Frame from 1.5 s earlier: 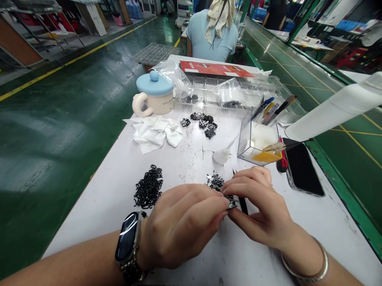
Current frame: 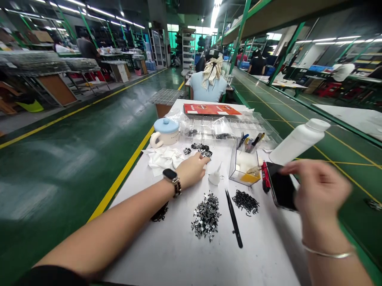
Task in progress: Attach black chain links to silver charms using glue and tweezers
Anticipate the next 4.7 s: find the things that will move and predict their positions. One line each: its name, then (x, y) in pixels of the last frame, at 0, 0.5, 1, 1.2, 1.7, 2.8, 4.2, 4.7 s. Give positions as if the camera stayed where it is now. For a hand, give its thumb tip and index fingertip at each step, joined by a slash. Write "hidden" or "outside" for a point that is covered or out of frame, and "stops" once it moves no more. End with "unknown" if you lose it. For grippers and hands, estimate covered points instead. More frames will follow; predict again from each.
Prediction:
black and silver charm: (206, 155) (195, 180) (191, 201) (189, 212) (180, 251) hidden (212, 214) (212, 215)
small white glue bottle: (215, 177) (215, 177) (237, 176) (243, 168) (245, 170) (256, 170) (244, 198) (244, 198)
left hand: (207, 170)/(210, 163) (198, 185)/(203, 181) (208, 202)/(211, 194) (207, 206)/(211, 196) (177, 244)/(186, 228) (200, 249)/(200, 237) (215, 223)/(214, 208) (214, 225)/(213, 210)
right hand: (265, 175)/(255, 187) (214, 179)/(218, 180) (239, 169)/(238, 175) (246, 166)/(241, 168) (248, 165)/(247, 168) (259, 163)/(257, 167) (250, 205)/(252, 203) (249, 207)/(249, 202)

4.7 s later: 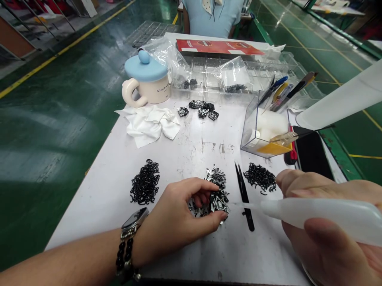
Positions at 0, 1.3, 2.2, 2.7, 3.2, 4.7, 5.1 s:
black and silver charm: (218, 201) (218, 201) (210, 189) (208, 183) (222, 215) (215, 195) (218, 199)
small white glue bottle: (325, 217) (323, 217) (226, 147) stops
tiny silver metal piece: hidden hidden hidden hidden (242, 205) (237, 191) (227, 199)
left hand: (221, 216)/(219, 194) (223, 215)/(220, 191) (217, 199)/(213, 178) (215, 193)/(210, 174) (225, 235)/(232, 197) (220, 212)/(219, 177) (223, 218)/(221, 186)
right hand: (311, 219)/(303, 204) (313, 214)/(306, 235) (236, 202)/(233, 205) (231, 215)/(231, 224) (249, 203)/(246, 207) (234, 195)/(233, 191) (228, 201)/(224, 196)

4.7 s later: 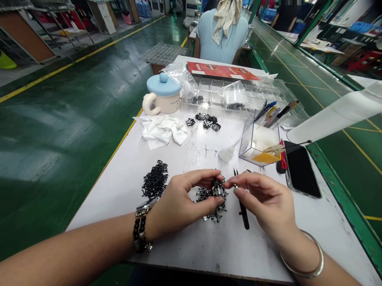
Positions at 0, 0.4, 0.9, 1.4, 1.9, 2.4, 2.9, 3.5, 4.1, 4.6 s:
black and silver charm: (218, 188) (220, 191) (220, 191) (221, 192) (220, 194) (221, 193) (222, 194) (221, 195) stops
tiny silver metal piece: (235, 186) (227, 191) (226, 188) (227, 191) (226, 191) (226, 192) hidden hidden hidden hidden
left hand: (222, 202)/(222, 175) (224, 207)/(223, 181) (223, 206)/(223, 181) (223, 207)/(223, 183) (223, 208)/(222, 184) (223, 208)/(223, 184) (222, 208)/(223, 184) (225, 211)/(223, 187) (227, 213)/(222, 189) (226, 214)/(221, 188)
right hand: (233, 190)/(232, 185) (228, 194)/(225, 189) (230, 191)/(230, 194) (233, 195)/(229, 193) (233, 197)/(229, 196) (234, 197)/(229, 196) (234, 195)/(228, 195) (231, 198)/(230, 202) (229, 196)/(228, 201) (227, 197)/(227, 196)

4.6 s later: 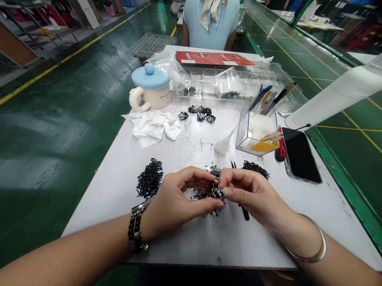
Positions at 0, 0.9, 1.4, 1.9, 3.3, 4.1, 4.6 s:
left hand: (223, 210)/(216, 183) (221, 207)/(213, 183) (224, 214)/(216, 187) (222, 218)/(218, 187) (222, 212)/(214, 186) stops
right hand: (222, 192)/(223, 191) (220, 189)/(223, 192) (221, 195)/(222, 196) (224, 198)/(223, 199) (221, 192)/(221, 195) (222, 191)/(224, 198) (225, 194)/(222, 199)

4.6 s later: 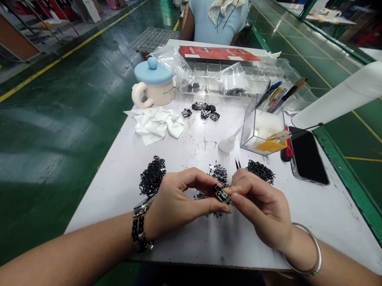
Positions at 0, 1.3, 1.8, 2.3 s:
black and silver charm: (222, 195) (223, 196) (227, 183) (223, 184)
left hand: (228, 214)/(219, 188) (226, 217)/(228, 185) (222, 195)/(226, 174) (221, 190)/(222, 176)
right hand: (232, 195)/(228, 199) (239, 205)/(230, 202) (232, 200)/(227, 192) (242, 191)/(233, 180)

